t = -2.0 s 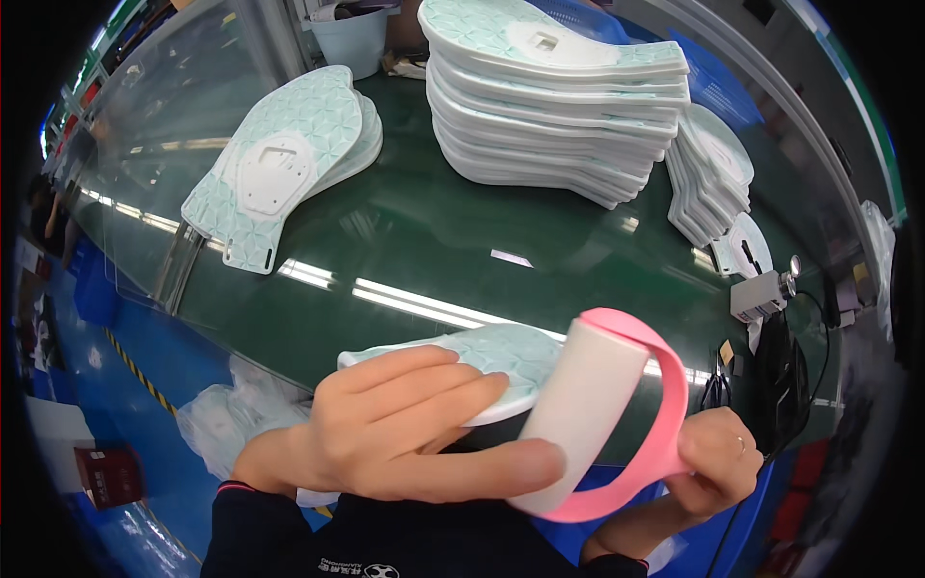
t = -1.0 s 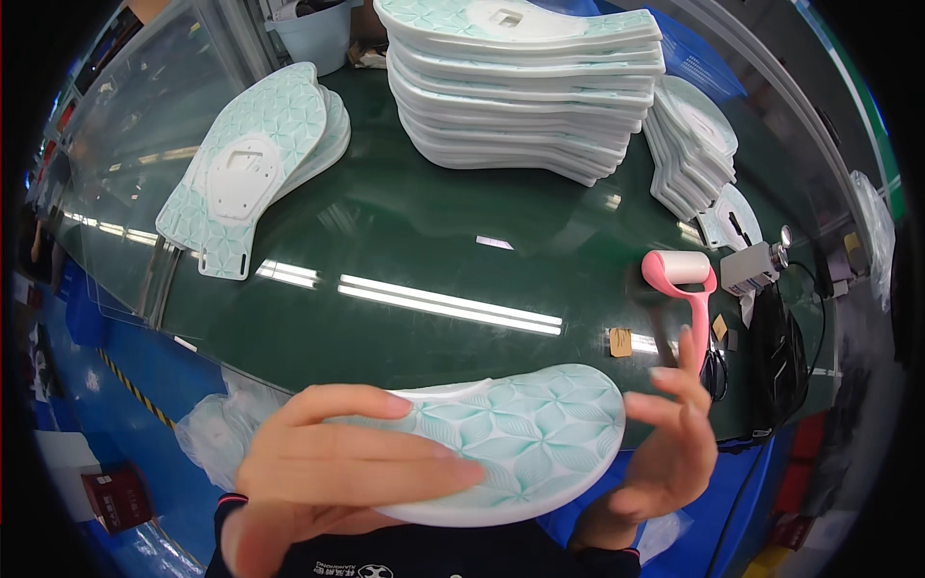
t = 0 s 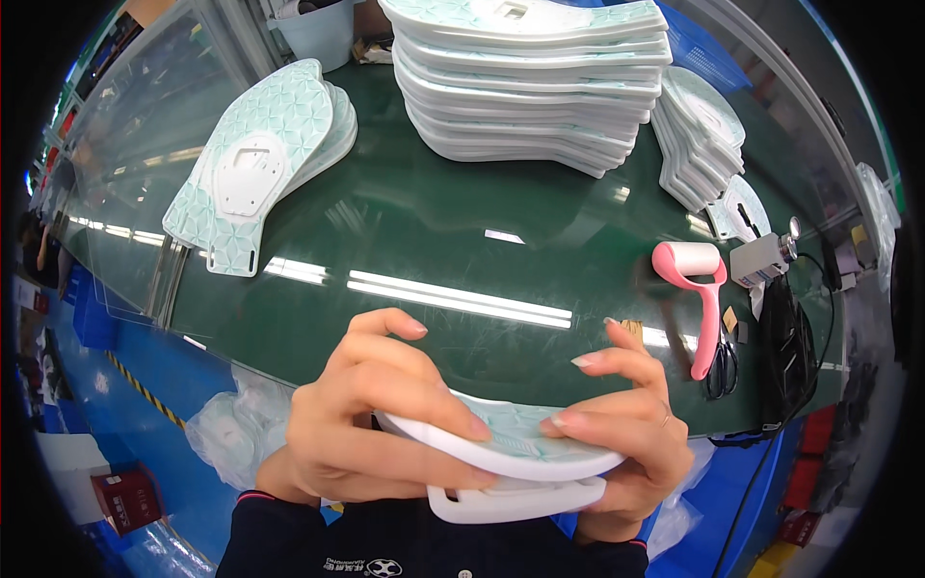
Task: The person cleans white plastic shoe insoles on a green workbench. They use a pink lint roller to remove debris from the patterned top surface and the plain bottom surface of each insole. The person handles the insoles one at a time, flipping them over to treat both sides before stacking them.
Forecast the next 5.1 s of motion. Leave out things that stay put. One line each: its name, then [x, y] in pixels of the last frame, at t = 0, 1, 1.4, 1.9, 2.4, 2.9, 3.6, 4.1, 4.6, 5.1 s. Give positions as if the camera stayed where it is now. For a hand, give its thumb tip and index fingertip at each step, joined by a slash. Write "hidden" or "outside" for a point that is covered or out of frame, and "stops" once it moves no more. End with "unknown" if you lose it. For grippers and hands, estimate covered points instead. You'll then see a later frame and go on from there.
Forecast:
white insole with teal pattern: [506, 455] [510, 441] [517, 416] [536, 388] [547, 424] [558, 403] [517, 397] [555, 427] [571, 432] [567, 433]
small tan eraser block: [632, 331] [632, 331] [632, 331] [632, 331] [632, 331] [632, 331] [638, 334] [599, 488] [582, 503] hidden
left hand: [469, 485]/[477, 475] [476, 469]/[493, 478] [480, 443]/[511, 441] [497, 468]/[451, 313] [508, 487]/[492, 374] [509, 454]/[488, 320] [468, 431]/[433, 406] [487, 448]/[519, 426] [508, 471]/[522, 448] [487, 460]/[521, 434]
right hand: [538, 488]/[555, 419] [523, 509]/[551, 414] [566, 434]/[581, 355] [622, 413]/[631, 395] [629, 418]/[625, 398] [627, 402]/[624, 377] [634, 337]/[650, 333] [618, 481]/[655, 450] [536, 478]/[593, 473] [669, 435]/[702, 419]

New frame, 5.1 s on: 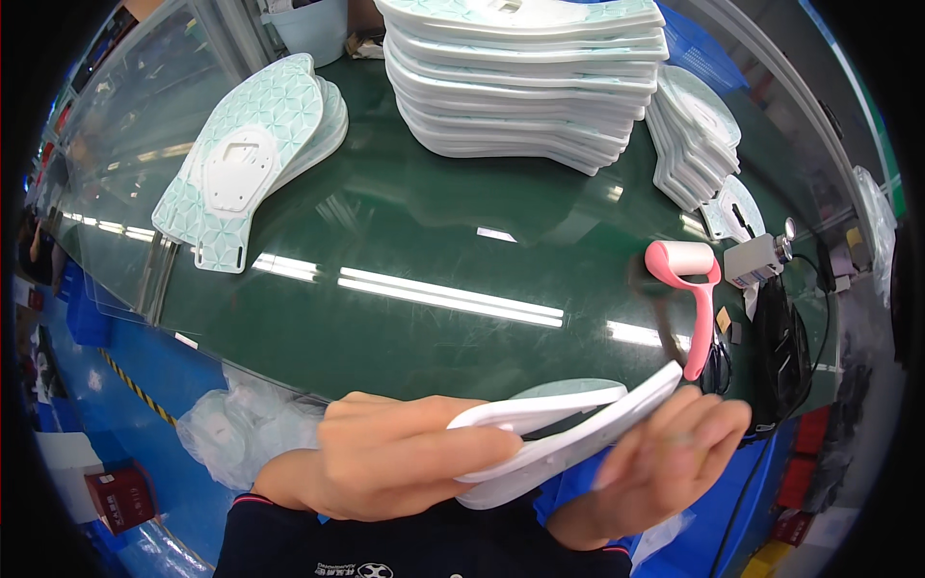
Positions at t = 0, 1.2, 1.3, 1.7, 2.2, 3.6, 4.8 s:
pink lint roller: [694, 283] [754, 294] [718, 416] [645, 422] [730, 291] [703, 295] [703, 295]
white insole with teal pattern: [556, 433] [522, 443] [528, 435] [487, 408] [527, 437] [507, 413] [566, 366]
left hand: [476, 460]/[509, 434] [471, 455]/[469, 438] [475, 440]/[478, 422] [459, 416]/[474, 393] [434, 463]/[462, 436] [461, 472]/[500, 453] [454, 420]/[433, 377]
right hand: [661, 437]/[695, 420] [737, 332]/[748, 310] [702, 397]/[735, 346] [645, 449]/[680, 398] [731, 328]/[731, 316] [548, 410]/[563, 375] [561, 437]/[622, 352]

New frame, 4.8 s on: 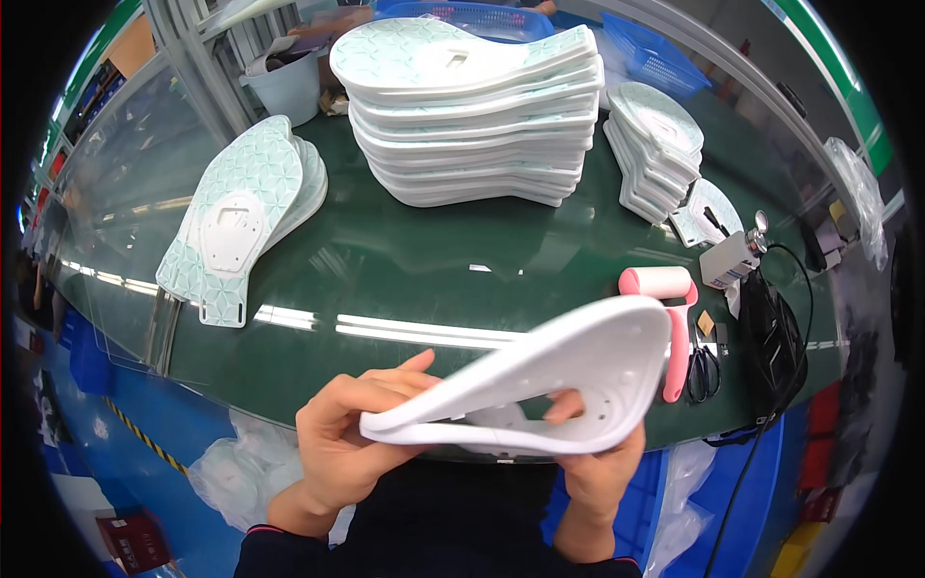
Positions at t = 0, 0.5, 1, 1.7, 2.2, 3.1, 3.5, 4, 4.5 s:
white insole with teal pattern: [535, 390] [532, 379] [497, 422] [527, 419] [486, 404] [448, 55] stops
white insole with teal pattern: [230, 223] [230, 223] [230, 223] [230, 223] [230, 223] [230, 223] [220, 216] [358, 332] [513, 349]
left hand: [433, 444]/[409, 407] [441, 444]/[429, 403] [442, 404]/[441, 381] [451, 461]/[451, 438] [427, 377]/[429, 332] [314, 109]/[293, 82] [281, 209]/[275, 177] [318, 287]/[317, 253] [416, 380]/[375, 291]
right hand: [538, 455]/[590, 371] [561, 467]/[634, 343] [526, 481]/[583, 377] [530, 428]/[533, 348] [575, 401]/[494, 349] [611, 147]/[617, 106] [545, 328]/[532, 291] [441, 403]/[467, 305] [614, 390]/[560, 350]

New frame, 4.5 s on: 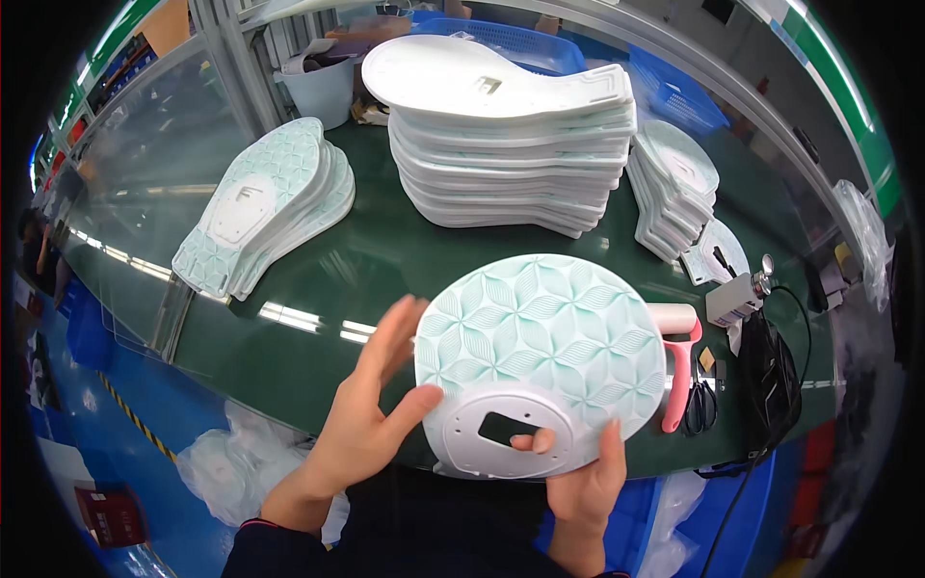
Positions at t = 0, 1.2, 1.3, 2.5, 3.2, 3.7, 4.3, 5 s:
white insole with teal pattern: [532, 373] [548, 388] [548, 387] [514, 378] [513, 386] [618, 336] [627, 307] [509, 409]
left hand: [436, 395]/[404, 307] [401, 440]/[422, 420] [400, 438]/[421, 419] [326, 422]/[362, 384] [335, 389]/[384, 349] [405, 531]/[516, 465] [485, 506]/[415, 312] [304, 390]/[445, 308]
right hand: [619, 416]/[571, 376] [685, 431]/[673, 380] [685, 430]/[666, 378] [678, 431]/[614, 370] [591, 476]/[537, 405] [799, 313]/[688, 225] [626, 381]/[628, 270] [599, 488]/[581, 400]

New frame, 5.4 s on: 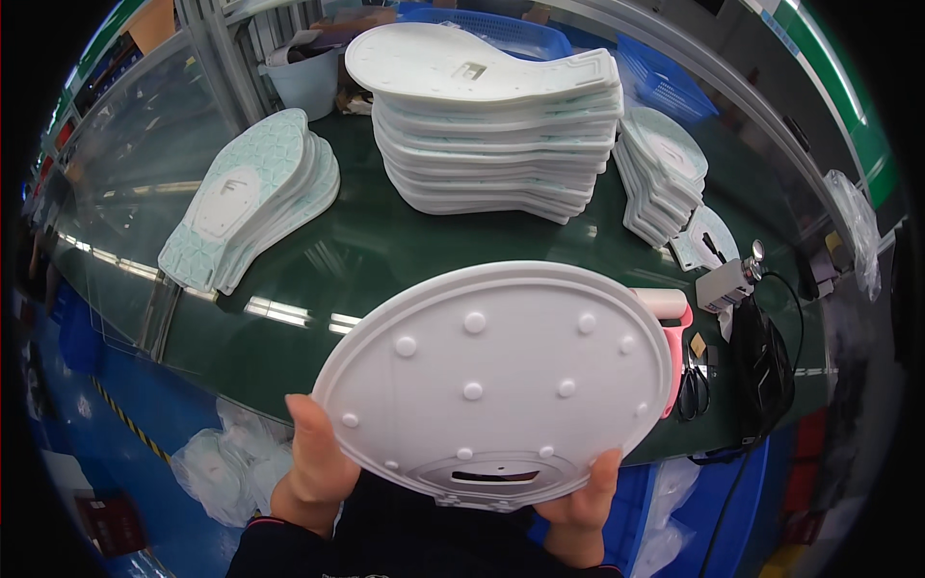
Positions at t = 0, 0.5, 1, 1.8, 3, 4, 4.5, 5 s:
white insole with teal pattern: [491, 387] [574, 319] [582, 322] [517, 428] [511, 438] [504, 427] [558, 418] [529, 423]
left hand: [295, 382]/[372, 304] [486, 539]/[500, 420] [481, 536]/[489, 432] [445, 442]/[438, 423] [467, 492]/[465, 428] [473, 437]/[468, 423] [440, 461]/[417, 429] [437, 438]/[430, 401]
right hand: [614, 454]/[560, 384] [746, 305]/[649, 224] [764, 253]/[677, 178] [581, 419]/[591, 343] [556, 421]/[570, 397] [557, 462]/[626, 379] [583, 472]/[630, 386] [548, 481]/[598, 412]

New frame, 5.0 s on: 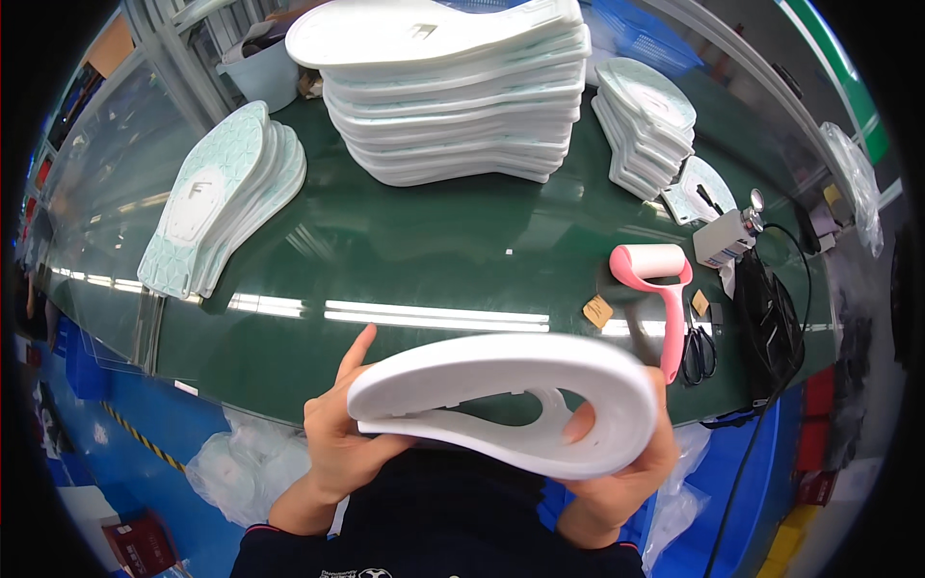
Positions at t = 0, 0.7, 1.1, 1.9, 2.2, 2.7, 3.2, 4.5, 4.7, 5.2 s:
pink lint roller: [661, 283] [661, 283] [661, 283] [661, 283] [662, 281] [559, 459] [565, 456] [669, 290] stops
white insole with teal pattern: [513, 405] [498, 402] [508, 423] [474, 428] [462, 434] [419, 419] [444, 411] [482, 442] [494, 410] [432, 318]
left hand: [420, 424]/[408, 386] [414, 420]/[395, 405] [457, 465]/[449, 457] [432, 452]/[442, 441] [422, 466]/[419, 442] [453, 429]/[451, 418] [448, 427]/[448, 414] [461, 470]/[453, 437] [458, 467]/[466, 406] [314, 345]/[290, 249]
right hand: [537, 468]/[588, 391] [536, 430]/[576, 344] [531, 416]/[529, 343] [631, 365]/[685, 274] [674, 310]/[689, 299] [629, 508]/[657, 424] [623, 495]/[654, 435] [510, 468]/[503, 437] [579, 459]/[524, 418] [592, 442]/[612, 371]

